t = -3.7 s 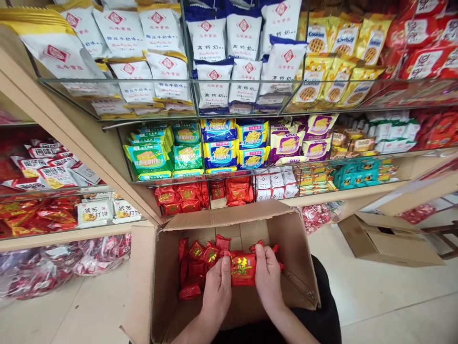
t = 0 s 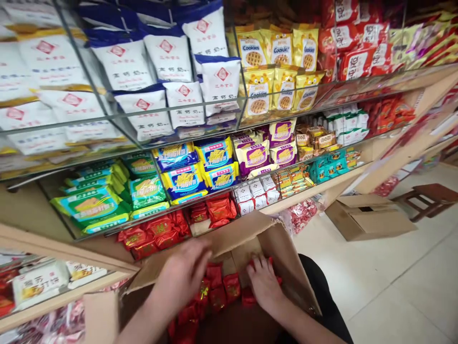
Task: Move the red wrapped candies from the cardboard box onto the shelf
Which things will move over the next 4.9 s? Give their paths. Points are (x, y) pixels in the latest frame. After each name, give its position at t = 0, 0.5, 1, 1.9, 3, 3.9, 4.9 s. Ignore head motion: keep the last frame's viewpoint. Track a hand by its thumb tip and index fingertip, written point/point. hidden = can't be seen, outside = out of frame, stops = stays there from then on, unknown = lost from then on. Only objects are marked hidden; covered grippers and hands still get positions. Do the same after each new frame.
red wrapped candy bunch: (258, 264) (254, 274) (236, 309) (218, 310) (235, 325) outside (210, 245)
left hand: (208, 256)/(212, 246) outside unknown
right hand: (255, 276)/(249, 272) (263, 279)/(256, 273) (236, 298)/(235, 299) (228, 316)/(228, 312) (249, 287)/(251, 310) (256, 293)/(252, 320) (256, 279)/(261, 301)

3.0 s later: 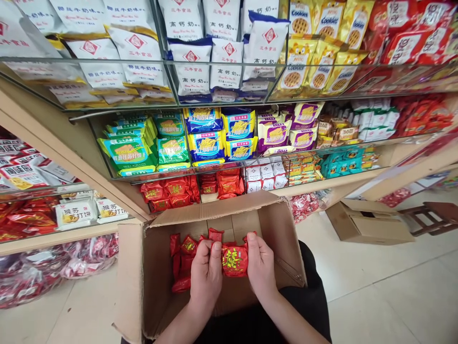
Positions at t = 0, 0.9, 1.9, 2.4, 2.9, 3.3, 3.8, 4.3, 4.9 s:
red wrapped candy bunch: (235, 260) (239, 272) (222, 200) hidden hidden hidden hidden hidden hidden
red wrapped candy bunch: hidden hidden hidden hidden hidden hidden (255, 254) (228, 265) (227, 265)
left hand: (219, 245)/(220, 254) (215, 248)/(218, 259) (221, 208)/(224, 197) (214, 186)/(214, 185) (215, 187)/(211, 184) (218, 186)/(214, 182) (214, 257)/(221, 254) (222, 250)/(226, 252) (216, 248)/(222, 261)
right hand: (251, 236)/(249, 254) (259, 234)/(252, 254) (256, 235)/(257, 253) (255, 244)/(258, 259) (256, 239)/(258, 254) (253, 242)/(256, 254) (256, 262)/(252, 252) (232, 253)/(231, 253) (238, 245)/(239, 260)

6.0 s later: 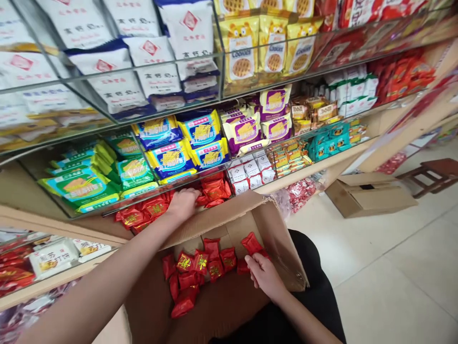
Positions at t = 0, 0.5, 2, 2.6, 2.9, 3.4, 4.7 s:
red wrapped candy bunch: (251, 244) (251, 244) (233, 250) (221, 276) (214, 280) (217, 275) hidden
left hand: (194, 203)/(201, 198) (201, 201)/(201, 200) (207, 290)/(207, 275) (201, 270)/(213, 276) (202, 273)/(216, 267) (205, 290)/(205, 265) (204, 203)/(201, 200)
right hand: (246, 258)/(251, 270) (242, 260)/(247, 270) (230, 257)/(232, 253) (227, 258)/(227, 274) (222, 296)/(213, 284) (217, 293)/(217, 280) (233, 275)/(238, 282)

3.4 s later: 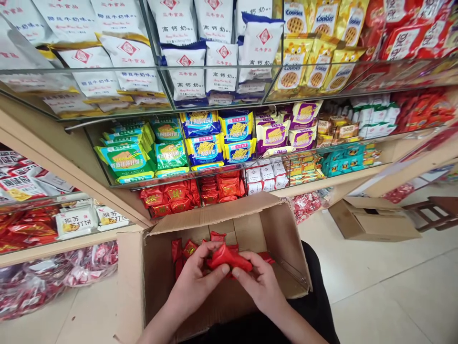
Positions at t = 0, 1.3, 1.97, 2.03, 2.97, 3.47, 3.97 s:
red wrapped candy bunch: (266, 258) (266, 258) (266, 258) (266, 258) (254, 257) (243, 266) (234, 258)
left hand: (226, 265)/(224, 245) (220, 194)/(216, 191) (217, 196)/(215, 193) (217, 197)/(215, 194) (218, 199)/(219, 194) (220, 290)/(224, 289) unknown
right hand: (235, 270)/(233, 260) (244, 261)/(245, 270) (245, 259)/(245, 267) (246, 259)/(246, 267) (252, 265)/(252, 256) (256, 267)/(250, 264) (245, 248)/(248, 256)

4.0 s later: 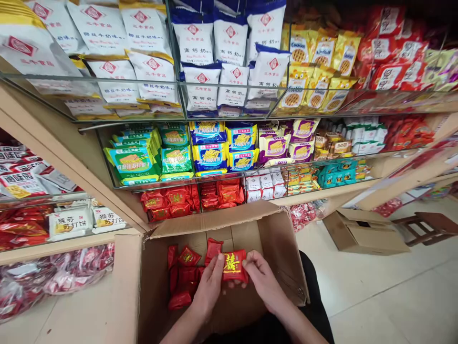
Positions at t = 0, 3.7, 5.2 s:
red wrapped candy bunch: hidden (225, 265) (222, 283)
right hand: (246, 256)/(248, 264) (227, 280)/(228, 259) (237, 262)/(237, 279)

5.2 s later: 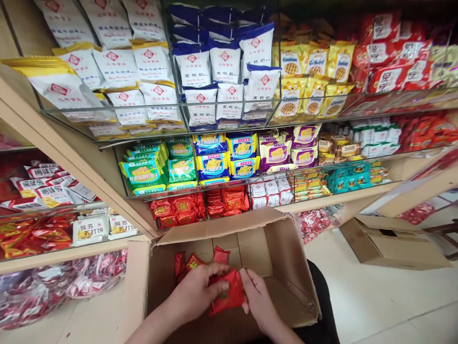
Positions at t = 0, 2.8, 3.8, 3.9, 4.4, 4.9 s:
red wrapped candy with gold print: hidden hidden (219, 284) (216, 280) (208, 216) hidden
left hand: (228, 279)/(233, 265) (204, 313)/(209, 307) (208, 276)/(213, 275) (221, 286)/(221, 276) (210, 225)/(204, 216) (212, 199)/(213, 196)

